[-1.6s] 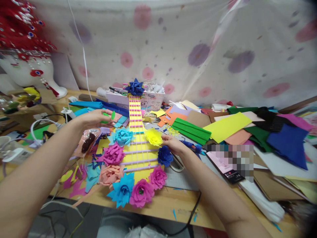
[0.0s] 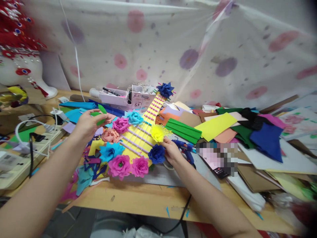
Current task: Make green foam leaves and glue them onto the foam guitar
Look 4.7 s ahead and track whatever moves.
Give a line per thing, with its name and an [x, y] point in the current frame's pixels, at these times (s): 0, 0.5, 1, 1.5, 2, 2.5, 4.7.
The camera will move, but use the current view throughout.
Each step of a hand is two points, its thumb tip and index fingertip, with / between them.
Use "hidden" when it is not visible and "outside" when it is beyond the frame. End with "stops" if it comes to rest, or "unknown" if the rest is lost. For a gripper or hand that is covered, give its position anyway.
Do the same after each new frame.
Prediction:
green foam leaves: [101, 115] [110, 120] [120, 125] [129, 130] [138, 133] [147, 138] [154, 145]
white-handled scissors: [168, 165] [168, 165] [168, 165] [167, 156] [172, 157] [168, 151] [180, 163]
right hand: [157, 142]/[156, 138] [157, 144]/[157, 140] [156, 148]/[154, 148] [169, 159]/[171, 158] [164, 164]/[169, 156] [155, 156]/[159, 149] [162, 158]/[163, 158]

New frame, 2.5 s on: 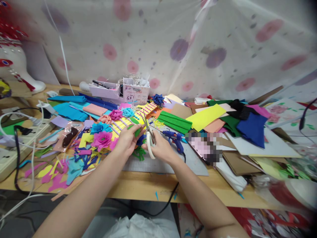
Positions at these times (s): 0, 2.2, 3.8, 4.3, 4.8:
green foam leaves: [136, 128] [143, 135] stops
white-handled scissors: [149, 134] [163, 147] [162, 148] [164, 148] [166, 148]
left hand: [141, 125]/[138, 124] [153, 135]/[142, 134] [151, 137]/[140, 135] [151, 137]/[140, 135] [149, 135]/[138, 134]
right hand: [144, 145]/[149, 138] [151, 147]/[153, 148] [153, 154]/[152, 150] unknown

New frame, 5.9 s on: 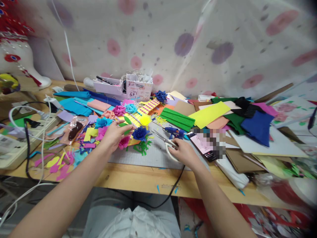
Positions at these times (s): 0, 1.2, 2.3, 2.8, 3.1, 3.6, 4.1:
green foam leaves: [125, 124] [127, 123] [130, 119] [130, 121] [128, 121] [129, 120] [134, 126]
white-handled scissors: [168, 142] [142, 128] [142, 125] [142, 126] [142, 125] [150, 125] [145, 122]
left hand: [134, 125]/[125, 121] [134, 129]/[136, 119] [137, 124]/[137, 124] [137, 125]/[137, 123] [136, 124]/[136, 121] [130, 115]/[128, 114] [136, 121]/[137, 120]
right hand: [168, 147]/[170, 146] [141, 139]/[142, 125] [145, 129]/[146, 125] [145, 130]/[146, 125] [145, 129]/[147, 125] [149, 127]/[152, 123] [146, 127]/[148, 121]

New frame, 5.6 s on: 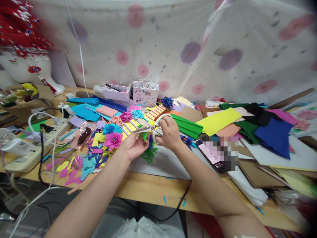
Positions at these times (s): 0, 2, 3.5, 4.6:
green foam leaves: [143, 134] [135, 124] [133, 122] [138, 123]
white-handled scissors: [152, 129] [170, 134] [171, 151] [171, 151]
blue hot glue gun: [188, 141] [188, 141] [185, 141] [172, 130]
left hand: [144, 130]/[144, 127] [145, 124]/[136, 124] [140, 124]/[132, 119] [144, 127]/[135, 120]
right hand: [156, 133]/[157, 125] [167, 138]/[170, 138] [182, 147]/[190, 146] [166, 135]/[167, 133]

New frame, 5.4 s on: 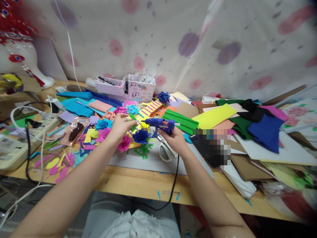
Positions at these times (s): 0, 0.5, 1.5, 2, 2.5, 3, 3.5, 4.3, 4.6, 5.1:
green foam leaves: [132, 118] [132, 119] [130, 119] [129, 114] [131, 116] [139, 121] [138, 119] [150, 107] [151, 108] [168, 120]
blue hot glue gun: [161, 124] [164, 124] [171, 127] [178, 133] [178, 133] [178, 131] [177, 128] stops
left hand: [138, 122]/[129, 116] [138, 122]/[128, 116] [136, 119]/[128, 114] [135, 117]/[127, 109] [137, 123]/[134, 108] [141, 128]/[141, 95] [142, 129]/[143, 99] [111, 110]/[106, 109] [113, 112]/[107, 110] [114, 107]/[109, 103]
right hand: [159, 130]/[159, 128] [161, 130]/[161, 127] [168, 131]/[169, 129] [175, 136]/[178, 134] [174, 136]/[185, 127] [141, 120]/[145, 113] [138, 124]/[141, 118] [151, 106]/[155, 105] [151, 107]/[156, 105] [168, 119]/[174, 118]

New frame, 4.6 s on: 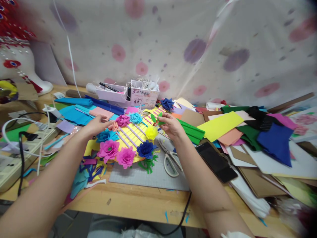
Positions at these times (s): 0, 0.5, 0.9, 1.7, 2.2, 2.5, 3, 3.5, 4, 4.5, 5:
green foam leaves: [157, 119] [176, 133] [169, 141] [164, 141] stops
left hand: [115, 122]/[108, 119] [116, 117]/[111, 112] [139, 130]/[139, 124] [146, 133]/[147, 127] [144, 136]/[148, 128] [150, 141]/[153, 127] [148, 139]/[152, 125] [150, 140]/[153, 127] [150, 140]/[155, 128] [147, 138]/[152, 126] [151, 140]/[157, 128]
right hand: [158, 118]/[162, 115] [176, 132]/[182, 130] [171, 140]/[176, 139] [165, 139]/[171, 139] [163, 140]/[169, 141] [163, 140]/[169, 141] [166, 139]/[172, 140] [163, 137]/[168, 137] stops

